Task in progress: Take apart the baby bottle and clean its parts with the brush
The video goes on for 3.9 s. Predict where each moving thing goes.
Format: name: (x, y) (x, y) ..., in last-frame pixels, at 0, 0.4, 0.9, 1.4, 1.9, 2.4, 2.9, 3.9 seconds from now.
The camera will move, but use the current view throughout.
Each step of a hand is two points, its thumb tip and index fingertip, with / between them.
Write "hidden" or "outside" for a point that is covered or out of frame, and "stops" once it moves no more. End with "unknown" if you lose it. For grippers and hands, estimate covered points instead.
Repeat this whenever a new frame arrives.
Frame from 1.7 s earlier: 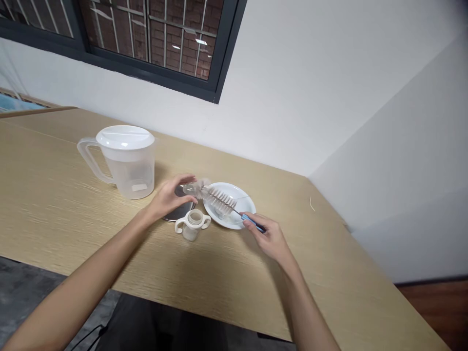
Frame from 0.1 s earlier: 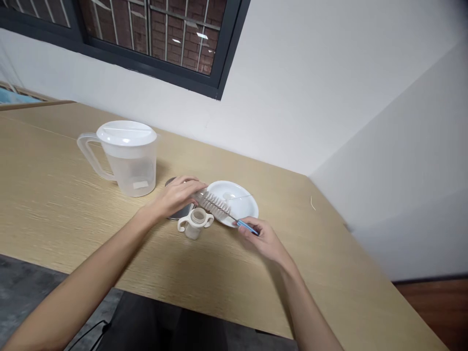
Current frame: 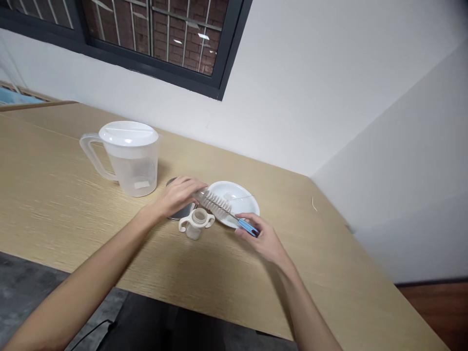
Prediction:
bottle brush with blue handle: (229, 214) (233, 212) (231, 213) (233, 209) (236, 210) (233, 207) (235, 210) (236, 206)
right hand: (237, 228)/(238, 220) (244, 223)/(249, 220) (242, 225)/(246, 221) (251, 221)/(251, 216) (253, 218)/(253, 214) (252, 223)/(254, 218) (250, 220)/(252, 219) (259, 215)/(257, 211)

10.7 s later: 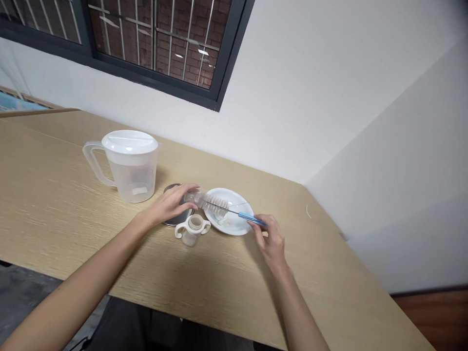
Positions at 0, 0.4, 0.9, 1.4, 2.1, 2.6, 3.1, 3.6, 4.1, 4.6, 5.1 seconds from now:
bottle brush with blue handle: (230, 211) (232, 214) (232, 211) (230, 211) (235, 214) (256, 200) (265, 199) (283, 202) (270, 206) (265, 206) (280, 200)
clear plastic bottle cap: (192, 198) (196, 201) (195, 199) (196, 197) (198, 197) (181, 191) (180, 196) (182, 197) (182, 209) stops
left hand: (197, 207)/(200, 188) (199, 208)/(203, 193) (198, 206)/(202, 191) (197, 205)/(201, 190) (196, 203)/(201, 188) (187, 193)/(184, 179) (184, 196)/(182, 188) (188, 195)/(182, 187) (184, 183)/(180, 191) (184, 184)/(181, 191) (185, 187)/(185, 191)
right hand: (252, 224)/(253, 218) (254, 222)/(252, 226) (251, 225)/(254, 221) (247, 223)/(252, 217) (263, 216)/(256, 230) (292, 210)/(275, 222) (304, 211)/(285, 222) (321, 217)/(299, 224) (300, 213)/(285, 224) (293, 212)/(278, 223) (303, 212)/(287, 221)

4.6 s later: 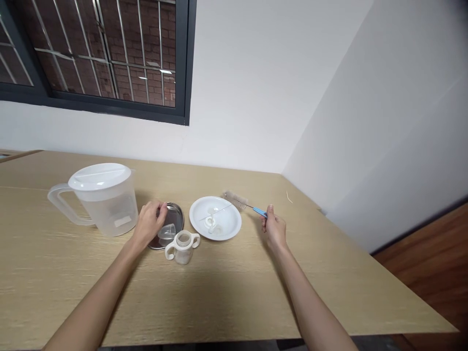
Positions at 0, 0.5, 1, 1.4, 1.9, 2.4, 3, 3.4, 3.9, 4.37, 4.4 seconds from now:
bottle brush with blue handle: (246, 205) (257, 197) (262, 195) (264, 195) (264, 194) (265, 194) (267, 194) (268, 194) (274, 193) (276, 190) (276, 189)
clear silicone bottle nipple: (216, 230) (216, 230) (216, 230) (216, 230) (216, 230) (219, 229) (218, 226) (218, 222) (217, 213) (191, 200) (190, 201)
left hand: (166, 205)/(165, 211) (168, 207)/(169, 211) (212, 204)/(205, 213) (215, 217)/(219, 218) (215, 217)/(222, 217) (216, 228)/(228, 232) (218, 231)/(224, 224) (224, 230)/(221, 220) (219, 218)/(221, 209) (194, 205)/(190, 197) (191, 205)/(187, 197)
right hand: (270, 205)/(262, 217) (277, 203)/(268, 214) (285, 203)/(271, 210) (287, 203)/(273, 210) (289, 203)/(273, 209) (289, 203)/(273, 209) (291, 202)/(275, 211) (291, 203)/(275, 209) (283, 202)/(276, 208) (270, 203)/(270, 205) (269, 203)/(271, 205)

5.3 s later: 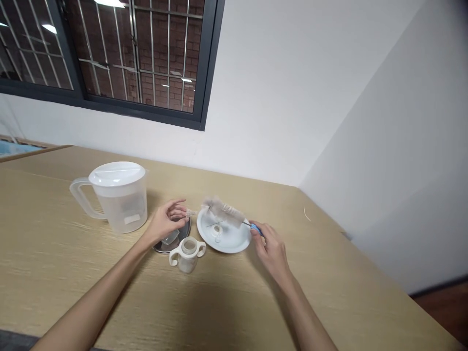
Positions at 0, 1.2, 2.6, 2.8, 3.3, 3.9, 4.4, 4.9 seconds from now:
bottle brush with blue handle: (235, 217) (226, 223) (232, 219) (226, 224) (228, 223) (227, 223) (226, 226) (230, 221)
left hand: (188, 220)/(186, 204) (190, 221)/(188, 217) (188, 218)/(187, 216) (189, 220)/(188, 218) (190, 222)/(190, 218) stops
right hand: (254, 232)/(250, 224) (245, 235)/(242, 225) (248, 234)/(246, 223) (245, 237)/(242, 225) (246, 237)/(244, 225) (246, 237)/(244, 225) (246, 238)/(244, 226) (249, 235)/(247, 224)

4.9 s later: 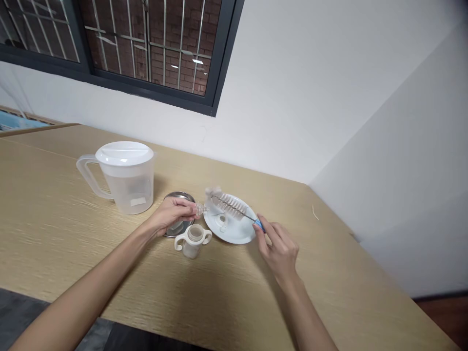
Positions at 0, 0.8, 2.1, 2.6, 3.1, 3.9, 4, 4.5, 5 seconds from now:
bottle brush with blue handle: (239, 212) (237, 213) (255, 203) (258, 203) (259, 203) (258, 204) (257, 204) (254, 204) (245, 208)
clear silicone bottle nipple: (200, 209) (199, 208) hidden hidden hidden (197, 211) (196, 204) (195, 195) (198, 198)
left hand: (198, 209)/(198, 209) (198, 209)/(197, 207) (194, 230)/(202, 227) (196, 233)/(202, 234) (198, 233)/(203, 236) (196, 217)/(202, 209) (196, 210)/(201, 200) (195, 201)/(198, 192) (198, 203)/(195, 194)
right hand: (258, 228)/(258, 216) (258, 230)/(256, 218) (272, 222)/(271, 213) (276, 221)/(276, 214) (278, 221)/(277, 213) (275, 221)/(274, 213) (273, 221)/(273, 213) (271, 222)/(270, 214) (263, 225)/(262, 215)

